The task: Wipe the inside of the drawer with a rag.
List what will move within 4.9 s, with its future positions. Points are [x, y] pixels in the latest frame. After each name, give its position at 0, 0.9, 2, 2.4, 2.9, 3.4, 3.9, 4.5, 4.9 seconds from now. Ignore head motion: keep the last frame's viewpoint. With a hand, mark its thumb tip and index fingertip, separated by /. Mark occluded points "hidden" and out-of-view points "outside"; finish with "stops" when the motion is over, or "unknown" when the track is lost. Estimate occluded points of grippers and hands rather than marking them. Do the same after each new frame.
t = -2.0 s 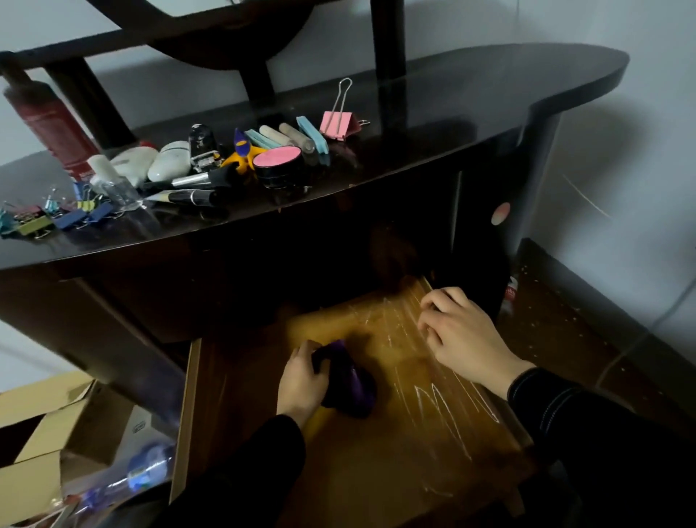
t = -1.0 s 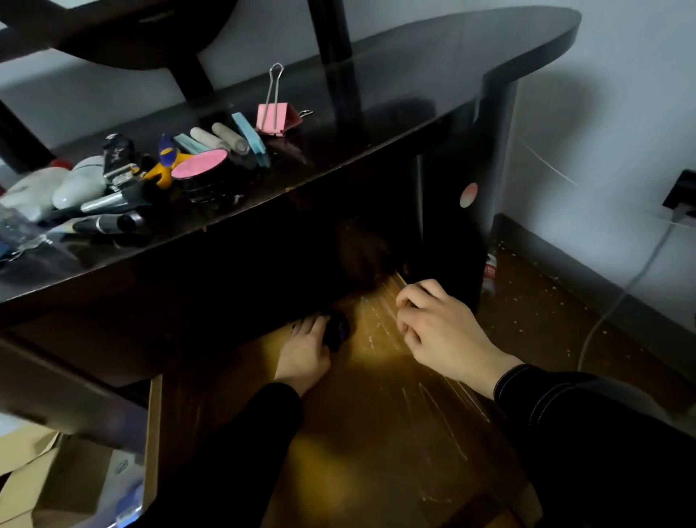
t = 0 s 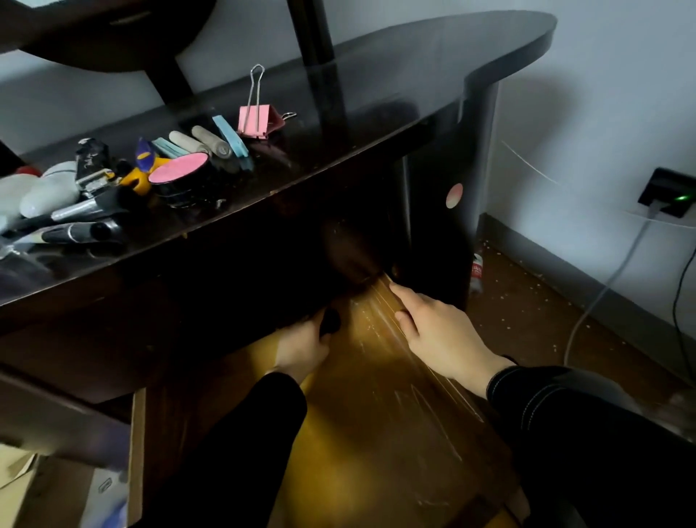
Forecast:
purple rag: [329, 322] [335, 312] [348, 312] [352, 401] [349, 348] [367, 413] [383, 431] [370, 427] [409, 490]
left hand: [326, 336]/[323, 305] [326, 320]/[327, 298] [338, 327]/[344, 301] [349, 418]/[354, 382] [350, 359]/[346, 332] [364, 422]/[370, 390] [380, 442]/[389, 411] [359, 432]/[377, 408] [384, 483]/[414, 466]

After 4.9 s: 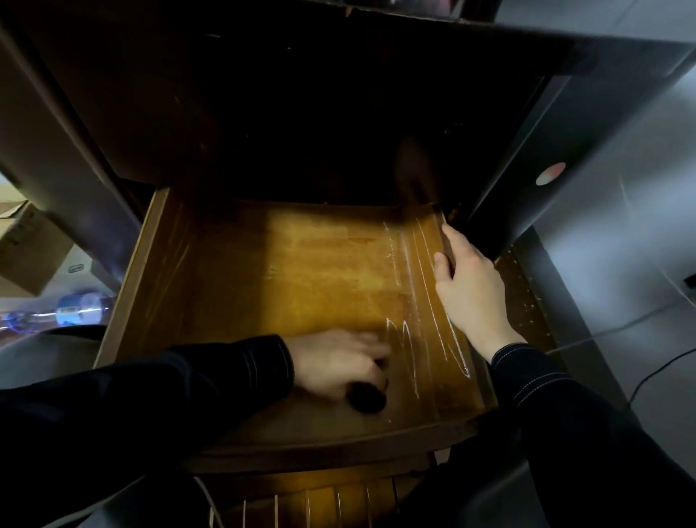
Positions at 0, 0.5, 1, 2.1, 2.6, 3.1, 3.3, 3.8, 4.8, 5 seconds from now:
purple rag: [367, 396] [361, 357] [363, 347] [380, 401] [370, 312] [370, 255] [370, 234] [370, 315] [375, 284] [370, 248]
left hand: [348, 381]/[379, 382] [350, 353]/[374, 353] [350, 340]/[375, 340] [361, 399]/[396, 393] [366, 325]/[377, 297] [363, 259]/[374, 240] [364, 240]/[367, 220] [362, 313]/[384, 296] [368, 283]/[387, 268] [387, 217]/[387, 208]

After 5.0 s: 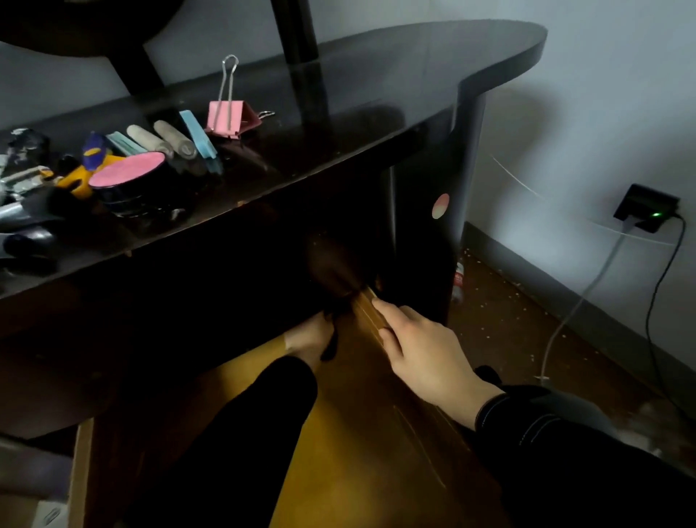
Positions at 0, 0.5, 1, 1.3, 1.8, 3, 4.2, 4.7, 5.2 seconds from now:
purple rag: [331, 343] [375, 361] [340, 353] [345, 347] [396, 447] [356, 402] [384, 396] [407, 415] [407, 427]
left hand: [331, 308]/[328, 297] [371, 377]/[376, 358] [341, 332]/[343, 315] [337, 316]/[338, 306] [384, 455]/[394, 417] [346, 390]/[356, 367] [375, 398]/[387, 376] [399, 433]/[402, 408] [400, 437]/[413, 411]

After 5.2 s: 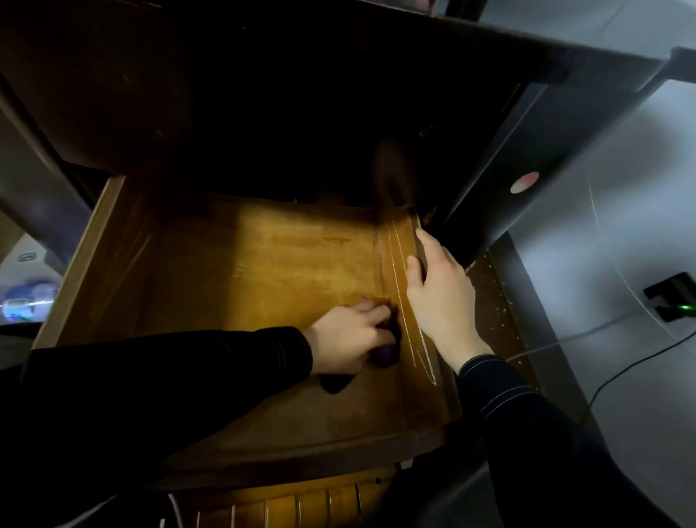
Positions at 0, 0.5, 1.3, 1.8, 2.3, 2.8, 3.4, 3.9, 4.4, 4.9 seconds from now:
purple rag: [380, 346] [375, 363] [371, 283] [374, 317] [362, 251] [373, 340] [304, 321] [213, 345] [200, 351] [171, 394]
left hand: [371, 350]/[391, 337] [366, 361]/[393, 354] [364, 281]/[375, 267] [369, 313]/[378, 290] [367, 208]/[365, 234] [370, 342]/[374, 323] [320, 305]/[317, 294] [209, 331]/[221, 259] [103, 283]/[94, 243] [138, 215]/[116, 174]
right hand: [414, 258]/[423, 227] [415, 256]/[423, 225] [414, 257]/[421, 227] [412, 259]/[421, 228] [414, 257]/[423, 225] [413, 258]/[421, 227] [381, 256]/[372, 240] [198, 319]/[190, 313] [181, 351]/[175, 333] [165, 402]/[149, 375]

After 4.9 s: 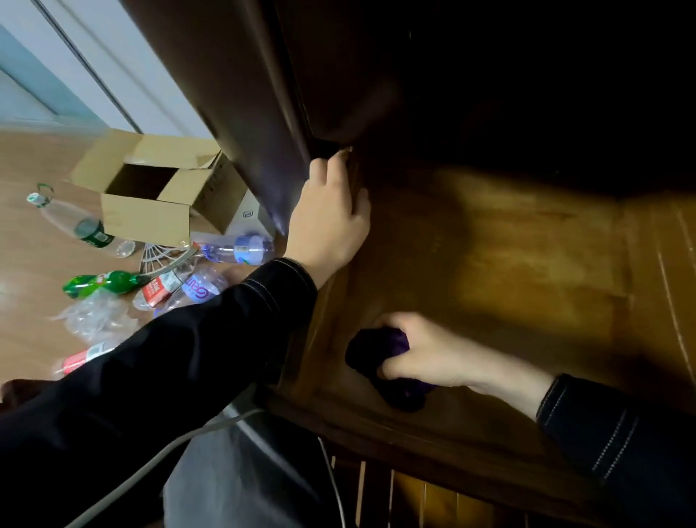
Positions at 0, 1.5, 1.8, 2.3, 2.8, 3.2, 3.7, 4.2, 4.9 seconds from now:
purple rag: [386, 365] [345, 385] [352, 385] [349, 389] [356, 389] [360, 387] [386, 395] [346, 390] [377, 396]
right hand: [380, 370]/[368, 342] [346, 393]/[316, 391] [354, 396]/[323, 391] [355, 396]/[326, 388] [366, 399]/[333, 388] [368, 404]/[335, 391] [384, 416]/[352, 407] [349, 402]/[322, 394] [385, 410]/[354, 405]

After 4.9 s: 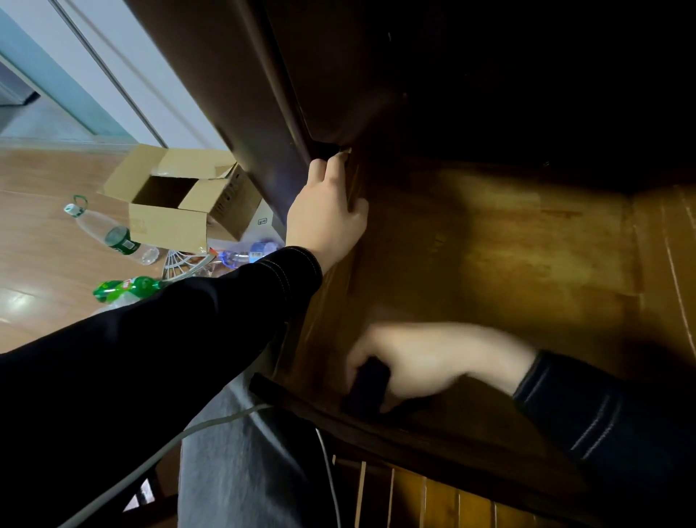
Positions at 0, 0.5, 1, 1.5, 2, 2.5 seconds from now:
purple rag: [369, 386] [365, 391] [384, 397] [395, 392] [373, 388] [351, 384]
right hand: [377, 400]/[346, 395] [380, 389]/[347, 385] [393, 393]/[369, 393] [403, 417]/[369, 404] unknown

